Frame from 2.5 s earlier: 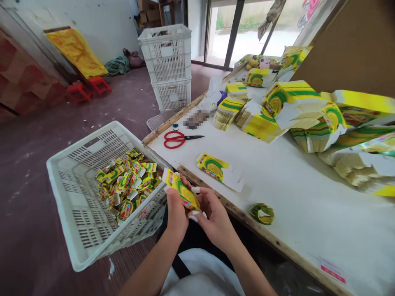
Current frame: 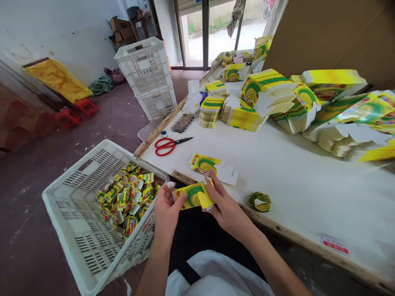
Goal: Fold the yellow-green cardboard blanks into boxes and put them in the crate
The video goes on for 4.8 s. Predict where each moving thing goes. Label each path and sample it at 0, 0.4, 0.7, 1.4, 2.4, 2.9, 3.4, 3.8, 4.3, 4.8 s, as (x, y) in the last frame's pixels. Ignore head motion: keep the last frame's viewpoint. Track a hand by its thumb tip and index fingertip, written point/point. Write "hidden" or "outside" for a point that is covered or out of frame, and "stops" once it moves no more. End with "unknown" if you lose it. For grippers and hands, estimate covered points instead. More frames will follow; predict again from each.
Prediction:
yellow-green cardboard box blank: (193, 196) (193, 198) (192, 197) (97, 189) hidden hidden hidden hidden hidden hidden
yellow-green cardboard box blank: (212, 167) (212, 167) (212, 167) (208, 167) (168, 200) (178, 195) (185, 198) (178, 195) (196, 191) (207, 208)
left hand: (189, 193)/(176, 185) (189, 192)/(177, 184) (188, 191)/(177, 184) (138, 188)/(123, 187) (149, 192)/(168, 188) unknown
right hand: (211, 200)/(203, 177) (212, 207)/(198, 198) (211, 207)/(201, 197) (217, 176)/(212, 167) (186, 219)/(185, 199) (190, 210)/(197, 192) (189, 214)/(192, 184) (187, 213)/(184, 194) (214, 191)/(200, 190) (208, 199)/(208, 177)

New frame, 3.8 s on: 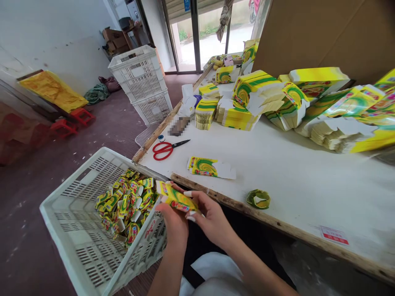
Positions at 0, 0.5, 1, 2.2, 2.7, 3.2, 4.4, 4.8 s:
yellow-green cardboard box blank: (177, 198) (195, 193) (207, 209) (195, 201) (196, 196) hidden hidden hidden
yellow-green cardboard box blank: (210, 168) (210, 168) (210, 168) (210, 168) (210, 168) (205, 167) (184, 194) (189, 200)
left hand: (154, 202)/(174, 189) (159, 198)/(152, 182) (209, 220)/(201, 190) (189, 195)/(176, 186) (188, 192)/(180, 186) (154, 194)/(145, 189) (174, 190)/(174, 191) (197, 214)/(186, 186)
right hand: (187, 215)/(183, 196) (213, 192)/(198, 191) (207, 200)/(206, 178) (212, 207)/(199, 199) (208, 203)/(204, 185) (216, 174)/(210, 166) (201, 196)/(196, 196) (202, 204)/(190, 205)

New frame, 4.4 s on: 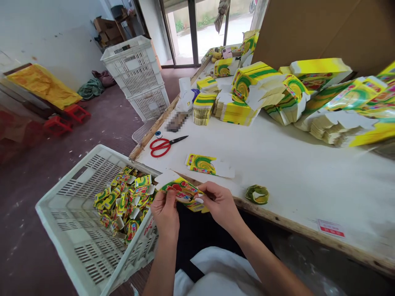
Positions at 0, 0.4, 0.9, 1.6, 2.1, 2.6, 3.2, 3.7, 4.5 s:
yellow-green cardboard box blank: (182, 192) (187, 197) (202, 206) (191, 188) (192, 194) (192, 194) (192, 196) (195, 195) hidden
left hand: (172, 187)/(172, 189) (196, 211)/(184, 183) (205, 213)/(200, 195) (185, 191)/(174, 184) (187, 191)/(177, 182) (186, 190)/(176, 184) (186, 192)/(176, 185) (188, 192)/(181, 185) (165, 191)/(160, 186)
right hand: (200, 193)/(195, 193) (201, 202)/(189, 203) (197, 198)/(190, 183) (211, 193)/(197, 182) (210, 196)/(198, 191) (209, 198)/(197, 195) (210, 202)/(197, 198) (205, 202)/(205, 181) (213, 173)/(214, 164)

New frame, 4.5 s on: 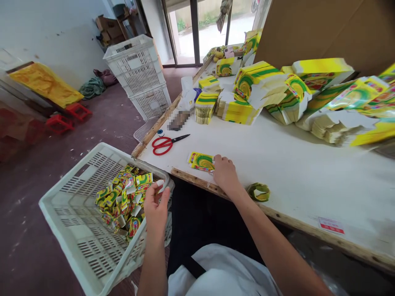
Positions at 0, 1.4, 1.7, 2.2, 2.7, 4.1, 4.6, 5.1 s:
yellow-green cardboard box blank: (206, 163) (174, 194) (174, 192) (188, 185) (205, 197) (195, 193) (193, 191) (197, 190)
left hand: (167, 187)/(162, 183) (162, 188)/(176, 182) (152, 193)/(173, 184) (151, 194)/(148, 182) (211, 210)/(201, 184) (190, 191)/(179, 184) (186, 187)/(176, 181) (189, 187)/(181, 181)
right hand: (215, 170)/(216, 162) (193, 207)/(191, 204) (189, 207)/(187, 194) (215, 181)/(202, 180) (218, 185)/(221, 163) (213, 196)/(202, 179) (212, 199)/(199, 192) (212, 198)/(207, 184)

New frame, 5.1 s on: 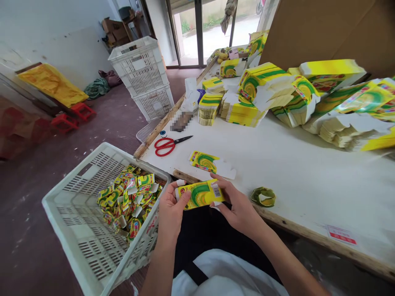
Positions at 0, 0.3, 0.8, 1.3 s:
yellow-green cardboard box blank: (199, 194) (167, 185) hidden hidden
yellow-green cardboard box blank: (210, 164) (210, 164) (205, 164) (183, 182)
left hand: (191, 191)/(183, 183) (155, 187)/(148, 185) (162, 191)/(154, 186) (178, 198)/(181, 183)
right hand: (214, 202)/(209, 187) (205, 190)/(206, 172) (214, 171)/(213, 164) (199, 191)/(199, 187)

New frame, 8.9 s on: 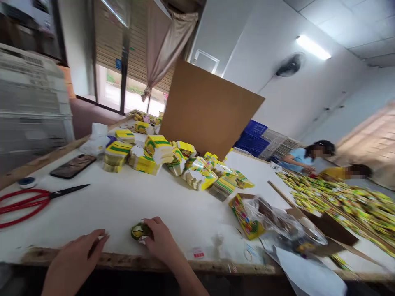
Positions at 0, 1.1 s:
right hand: (146, 241)/(140, 222) (177, 187)/(178, 183)

